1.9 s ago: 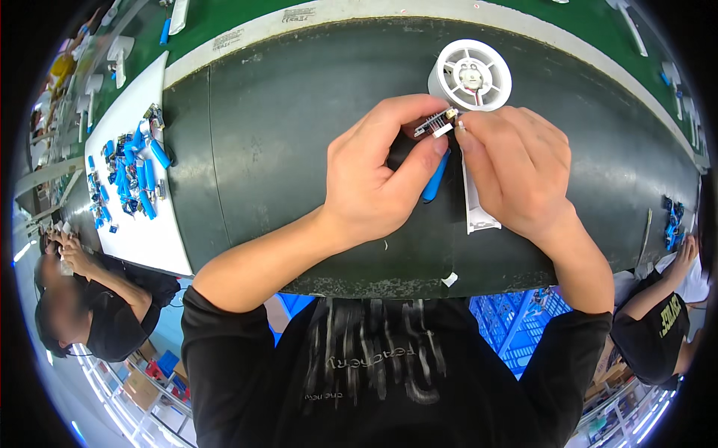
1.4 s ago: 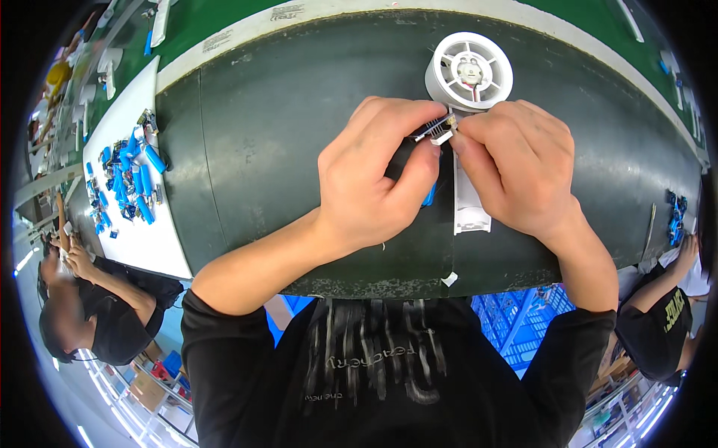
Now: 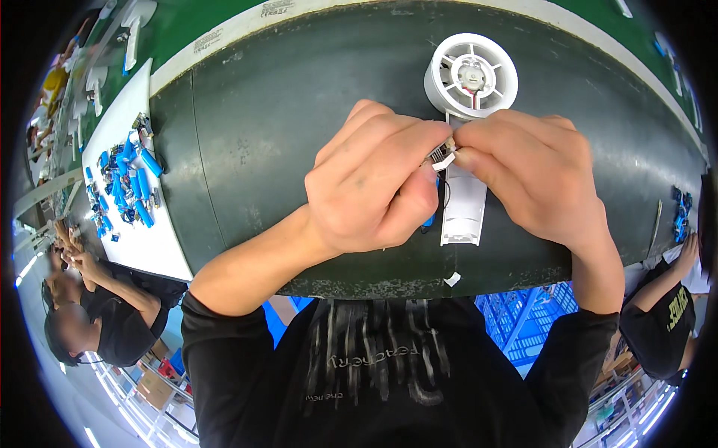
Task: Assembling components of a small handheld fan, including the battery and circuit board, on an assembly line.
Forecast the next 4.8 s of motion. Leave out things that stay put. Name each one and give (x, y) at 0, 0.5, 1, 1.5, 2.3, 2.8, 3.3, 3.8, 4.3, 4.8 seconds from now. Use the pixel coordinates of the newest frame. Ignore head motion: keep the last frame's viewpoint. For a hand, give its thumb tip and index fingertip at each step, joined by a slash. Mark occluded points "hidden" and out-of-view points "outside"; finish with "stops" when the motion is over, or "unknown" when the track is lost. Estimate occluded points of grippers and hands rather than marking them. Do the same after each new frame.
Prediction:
white handheld fan housing: (469, 106) (469, 108) (475, 117) (469, 121) (468, 112) (465, 111) (467, 133) (456, 124) outside outside
blue battery with wired circuit board: (436, 185) (439, 187) (443, 198) (443, 201) (442, 198) (437, 197) (433, 207) (419, 163) outside outside
left hand: (425, 159)/(441, 130) (425, 161)/(442, 132) (427, 165)/(445, 134) (425, 174)/(447, 144) (422, 173)/(444, 142) (415, 164)/(437, 135) (404, 167)/(426, 148) (394, 103)/(416, 90) outside outside
right hand: (469, 163)/(469, 148) (470, 159)/(469, 143) (473, 168)/(478, 160) (474, 178)/(478, 165) (467, 171)/(471, 160) (465, 166)/(470, 152) (446, 170)/(454, 165) (459, 152)/(478, 152) outside outside

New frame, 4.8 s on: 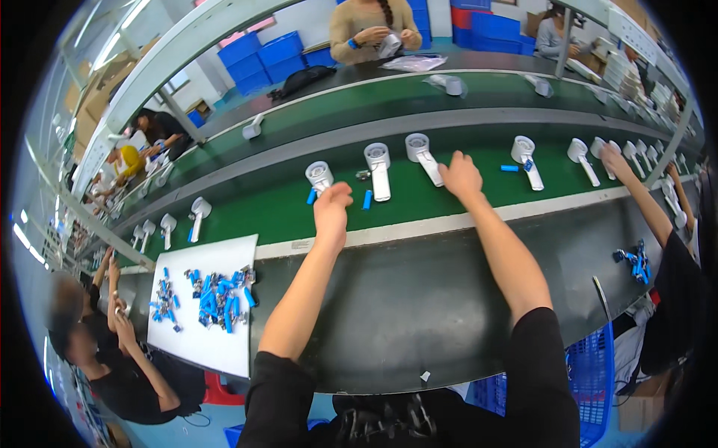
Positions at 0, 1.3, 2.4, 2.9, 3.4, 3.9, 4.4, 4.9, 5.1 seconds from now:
white handheld fan housing: (424, 158) (436, 301) (453, 301) (464, 301) (468, 302) (468, 299) (468, 292) stops
blue battery with wired circuit board: hidden (252, 269) (287, 294) (283, 293) (302, 308) (283, 313) (340, 343) (336, 332) (335, 331)
blue battery with wired circuit board: hidden (258, 272) (300, 297) stops
blue battery with wired circuit board: hidden (256, 284) (288, 318) (286, 314) (310, 324) (293, 332) (338, 363) (332, 354) (345, 349)
left hand: (341, 195)/(341, 186) (237, 271)/(229, 264) (284, 302)/(280, 288) (274, 291)/(276, 287) (282, 307)/(280, 303) (264, 310)/(273, 306) (322, 336)/(329, 330) (320, 335)/(322, 329) (326, 330)/(331, 325)
right hand: (440, 163)/(454, 162) (458, 310)/(451, 299) (464, 307)/(461, 302) (472, 311)/(470, 305) (473, 306)/(474, 302) (472, 311)/(473, 301) (346, 349)/(347, 333) (337, 338)/(337, 327) (338, 341)/(333, 326)

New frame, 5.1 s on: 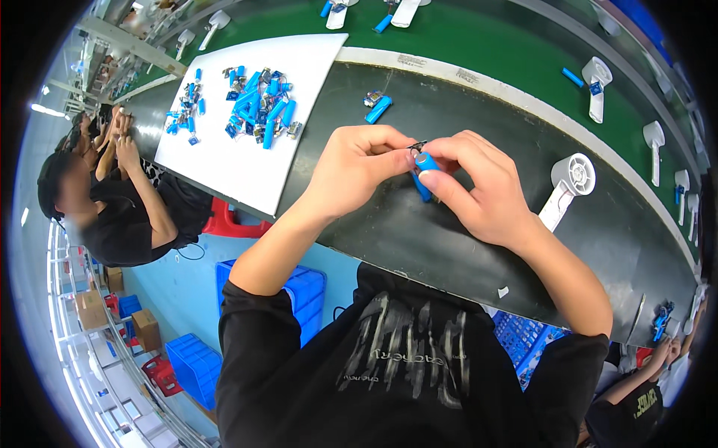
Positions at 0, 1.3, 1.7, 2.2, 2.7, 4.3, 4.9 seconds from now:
white handheld fan housing: (563, 193) (561, 197) (564, 186) (564, 186) (567, 194) (580, 190) (579, 190)
blue battery with wired circuit board: (424, 161) (474, 187) (505, 209) (502, 212) (524, 195) (529, 214) (533, 214)
blue battery with wired circuit board: (423, 189) (437, 150) stops
left hand: (409, 156)/(415, 152) (457, 162)/(470, 158) (496, 189)/(505, 179) (511, 193)/(513, 185) (536, 178)/(534, 170) (537, 206)/(536, 191) (534, 208)/(543, 190)
right hand: (430, 175)/(430, 153) (552, 228)/(555, 210) (521, 197)/(523, 195) (567, 231)/(567, 207) (561, 205)/(564, 197) (551, 214)/(556, 212) (550, 217)/(555, 209)

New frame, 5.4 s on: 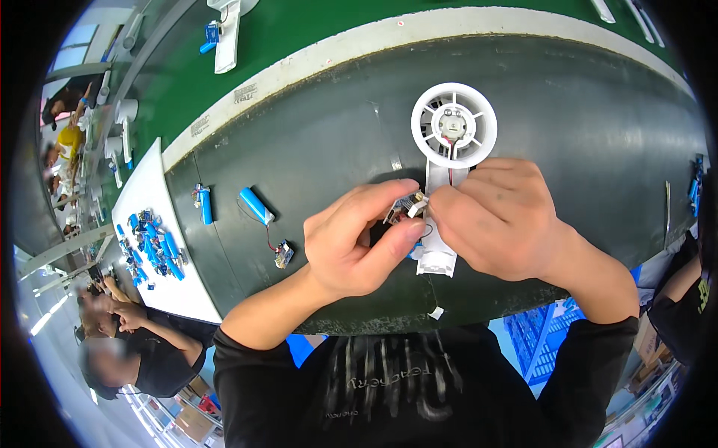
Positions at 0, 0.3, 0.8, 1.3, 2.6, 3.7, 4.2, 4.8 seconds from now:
white handheld fan housing: (449, 164) (443, 163) (438, 160) (439, 162) (444, 172) (450, 163) (444, 161) (461, 155)
blue battery with wired circuit board: (412, 227) (409, 221) (411, 226) (413, 234) (410, 234) hidden (427, 221) (437, 219)
left hand: (415, 226)/(406, 186) (413, 228)/(410, 187) (403, 219)/(406, 182) (413, 229)/(410, 194) (422, 199)/(433, 198) unknown
right hand: (453, 216)/(447, 203) (454, 223)/(445, 202) (449, 215)/(442, 205) (444, 215)/(444, 210) (459, 198)/(467, 197) (467, 188)/(478, 189) (464, 186)/(474, 189) (473, 182)/(486, 187)

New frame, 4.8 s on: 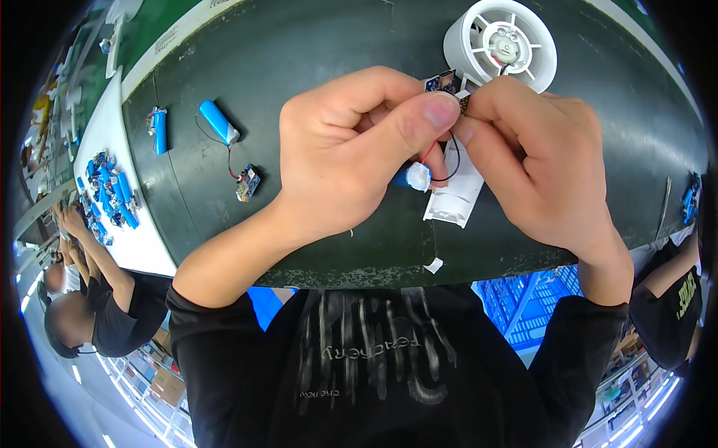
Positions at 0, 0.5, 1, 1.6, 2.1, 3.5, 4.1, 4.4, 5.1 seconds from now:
white handheld fan housing: (484, 87) (498, 82) (519, 68) (510, 59) (501, 54) (483, 49) (472, 47) stops
blue battery with wired circuit board: (423, 158) (443, 161) (454, 138) (455, 132) (452, 126) (447, 116) (437, 115) stops
left hand: (444, 108)/(447, 126) (465, 116)/(462, 131) (467, 73)/(479, 103) (467, 57)/(477, 99) (467, 69)/(481, 91) (460, 59)/(477, 85) (447, 57)/(461, 88) (456, 62)/(463, 91) (449, 67)/(461, 89)
right hand: (471, 123)/(485, 132) (484, 123)/(500, 133) (501, 105)/(504, 102) (499, 109)/(505, 107) (496, 98)/(505, 101) (490, 96)/(514, 104) (485, 98)/(498, 97) (489, 98)/(504, 101) (479, 103)/(494, 105)

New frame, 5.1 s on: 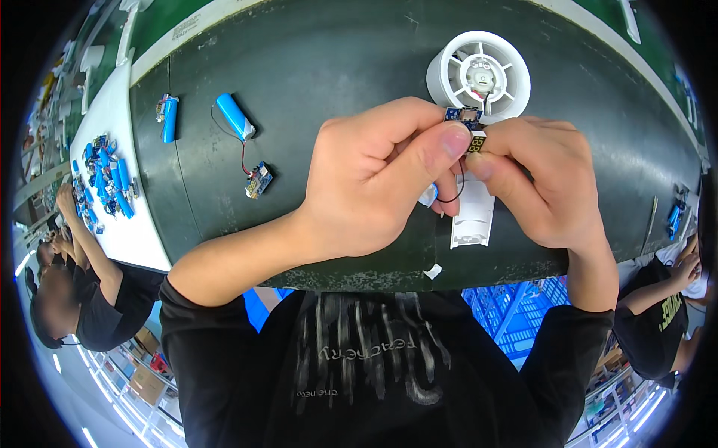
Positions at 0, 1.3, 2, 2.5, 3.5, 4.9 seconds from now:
white handheld fan housing: (479, 114) (464, 124) (472, 136) (457, 143) (442, 144) outside
blue battery with wired circuit board: (438, 177) (445, 156) (454, 173) (440, 181) (418, 185) outside
left hand: (455, 134)/(461, 150) (444, 143)/(450, 160) (457, 156)/(455, 175) (434, 170)/(439, 176) (416, 175)/(423, 188) outside
right hand: (475, 164)/(488, 166) (469, 167)/(474, 178) (474, 182)/(481, 191) (455, 188)/(462, 187) (438, 187)/(439, 189) outside

